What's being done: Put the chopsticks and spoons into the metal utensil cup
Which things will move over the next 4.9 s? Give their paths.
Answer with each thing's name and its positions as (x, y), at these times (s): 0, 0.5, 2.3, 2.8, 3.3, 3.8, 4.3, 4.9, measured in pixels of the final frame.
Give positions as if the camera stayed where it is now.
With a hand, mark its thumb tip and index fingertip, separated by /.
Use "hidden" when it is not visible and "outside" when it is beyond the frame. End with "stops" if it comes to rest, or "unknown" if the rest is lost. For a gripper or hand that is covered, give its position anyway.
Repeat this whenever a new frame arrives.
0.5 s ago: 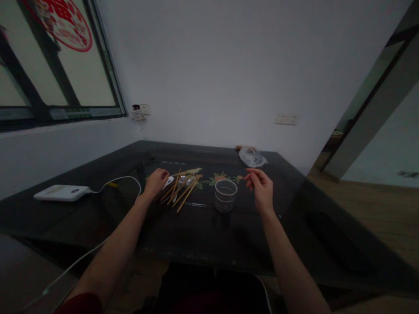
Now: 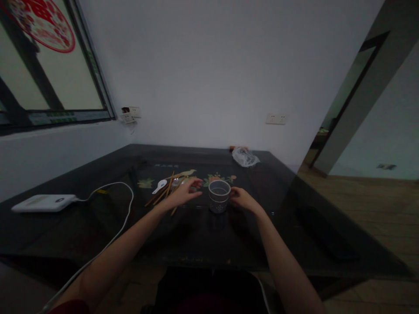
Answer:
metal utensil cup: (219, 196) (218, 195) (145, 177) stops
left hand: (201, 193)/(203, 183) (220, 208)/(216, 187) (153, 181)/(137, 174) (149, 170)/(129, 162) (219, 194)/(217, 198) (219, 201)/(216, 206) stops
right hand: (231, 199)/(226, 192) (229, 203)/(222, 199) (223, 201)/(220, 199) (223, 201)/(219, 198) (227, 197)/(225, 198) (226, 199)/(226, 201) (224, 201)/(225, 203) (223, 204)/(224, 204)

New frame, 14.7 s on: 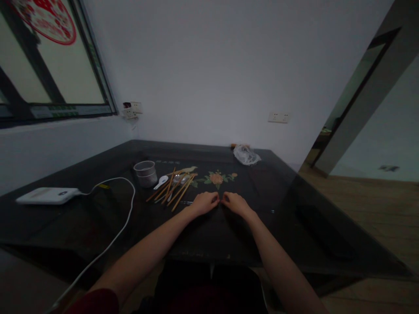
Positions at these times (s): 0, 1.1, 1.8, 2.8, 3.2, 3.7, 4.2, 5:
bunch of wooden chopsticks and spoons: (173, 188) (176, 189) (177, 188) (172, 187) (172, 187) (175, 187) (182, 188) (207, 192)
left hand: (218, 201)/(217, 201) (176, 173)/(176, 173) (169, 180)/(169, 181) (163, 186)/(161, 184) (164, 188)/(164, 186) (168, 188)/(167, 186) (175, 190)/(175, 188) (200, 195)/(199, 194)
right hand: (222, 201)/(223, 201) (223, 201)/(224, 202) (196, 198)/(193, 195) (168, 194)/(172, 186) (166, 195)/(169, 188) (168, 195)/(170, 188) (177, 195)/(176, 189) (205, 203)/(203, 195)

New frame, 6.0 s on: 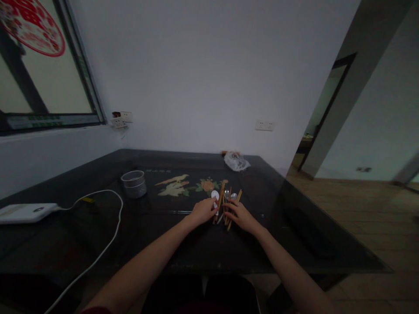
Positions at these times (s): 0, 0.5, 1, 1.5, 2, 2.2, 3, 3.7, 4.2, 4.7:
metal utensil cup: (134, 184) (134, 184) (134, 184) (134, 184) (134, 184) (134, 184) (134, 184) (139, 184) (142, 184) (164, 186)
left hand: (217, 210)/(217, 206) (217, 209)/(217, 206) (218, 209)/(218, 207) (217, 206)/(217, 206) (217, 202)/(217, 204) (217, 202)/(216, 203) (151, 171)/(153, 168) unknown
right hand: (225, 213)/(222, 206) (223, 213)/(219, 206) (225, 212)/(220, 206) (225, 213)/(221, 208) (227, 207)/(225, 207) (228, 205)/(227, 208) (210, 197)/(206, 200) (144, 200)/(150, 191) unknown

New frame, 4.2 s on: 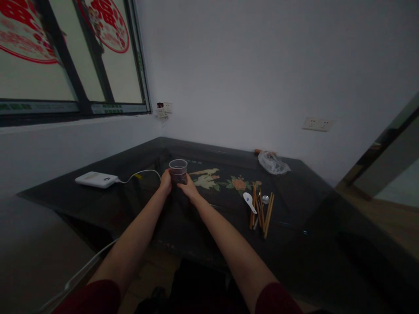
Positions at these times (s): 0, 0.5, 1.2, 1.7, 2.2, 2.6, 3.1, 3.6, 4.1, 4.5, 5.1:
metal utensil cup: (178, 172) (198, 177) (231, 188) (232, 190) (233, 191) stops
left hand: (169, 169)/(173, 170) (192, 175)/(195, 175) unknown

